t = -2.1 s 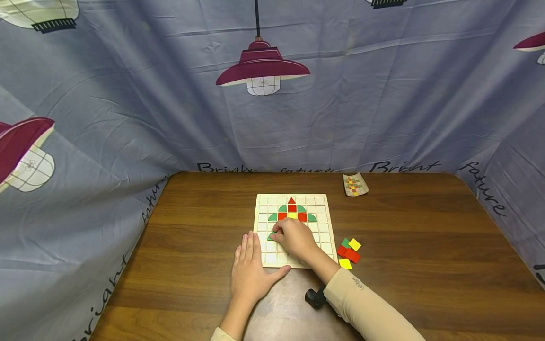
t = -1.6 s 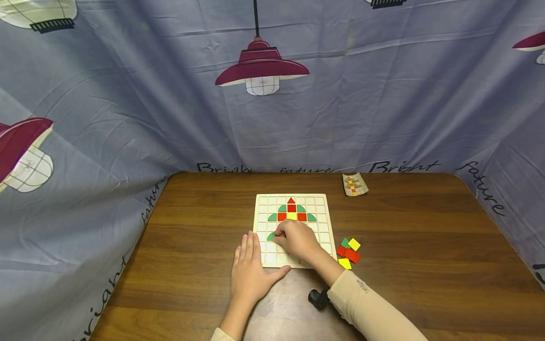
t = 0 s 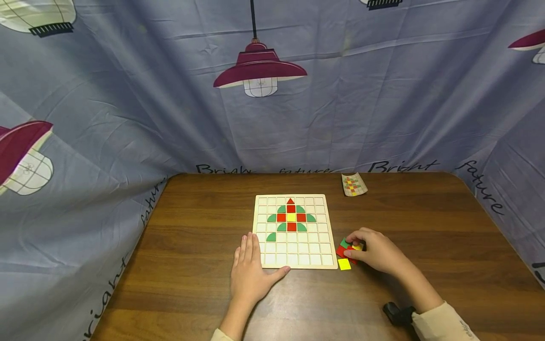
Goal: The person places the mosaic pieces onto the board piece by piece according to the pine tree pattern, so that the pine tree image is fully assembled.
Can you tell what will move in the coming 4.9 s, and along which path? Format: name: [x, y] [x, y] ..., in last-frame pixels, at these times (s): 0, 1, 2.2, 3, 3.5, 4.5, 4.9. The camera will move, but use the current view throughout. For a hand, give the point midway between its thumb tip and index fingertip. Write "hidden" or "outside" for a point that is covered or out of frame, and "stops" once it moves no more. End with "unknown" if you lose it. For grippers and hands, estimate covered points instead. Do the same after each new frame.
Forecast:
red square tile: [350, 250] [330, 239] [281, 236] stops
right hand: [351, 250] [333, 241] [284, 239] [286, 242] [313, 238] [363, 245] [363, 247]

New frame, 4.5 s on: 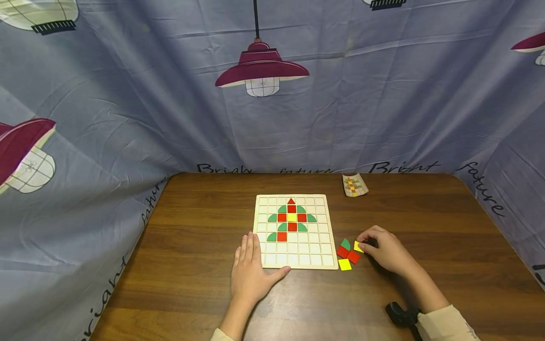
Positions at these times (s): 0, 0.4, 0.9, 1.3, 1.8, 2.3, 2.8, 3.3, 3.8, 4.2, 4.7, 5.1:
yellow square tile: [359, 246] [359, 245] [349, 234] [319, 231] [294, 236] stops
right hand: [364, 246] [364, 247] [354, 237] [324, 233] [298, 239] [296, 239] [296, 241] [298, 240] [326, 234] [356, 246] [360, 257] [360, 255]

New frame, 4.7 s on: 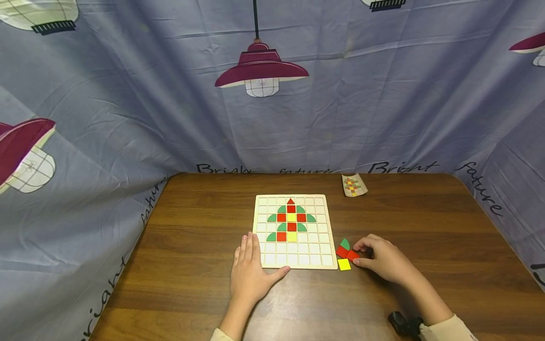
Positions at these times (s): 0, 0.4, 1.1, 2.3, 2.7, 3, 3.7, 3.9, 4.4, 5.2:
red square tile: [353, 256] [354, 253] [350, 240] [303, 233] stops
right hand: [359, 257] [360, 255] [355, 241] [307, 235] [307, 236] [307, 239] [306, 239] [307, 241] [330, 232] [348, 242]

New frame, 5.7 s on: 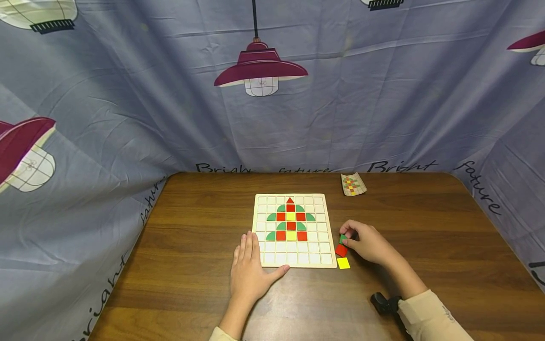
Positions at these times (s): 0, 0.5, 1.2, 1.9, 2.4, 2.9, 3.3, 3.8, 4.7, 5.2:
green quarter-circle tile: [342, 239] [322, 233] [312, 234] stops
red square tile: [341, 251] [341, 251] [341, 251] [341, 251] [341, 251] [341, 251] [341, 249] [343, 243] [300, 238] [292, 244]
right hand: [348, 237] [326, 233] [315, 236] [314, 239] [318, 240] [339, 241] [346, 252] [347, 244] [303, 241] [296, 247]

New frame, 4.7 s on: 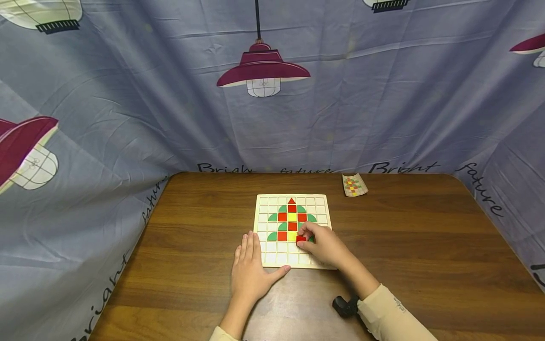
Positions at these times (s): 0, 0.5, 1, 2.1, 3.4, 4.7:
red square tile: [301, 239] [293, 244] stops
yellow square tile: [345, 263] [345, 263] [345, 263] hidden [348, 263] [294, 256]
right hand: [304, 242] [297, 247] [296, 250] [300, 249] [350, 266] [297, 260]

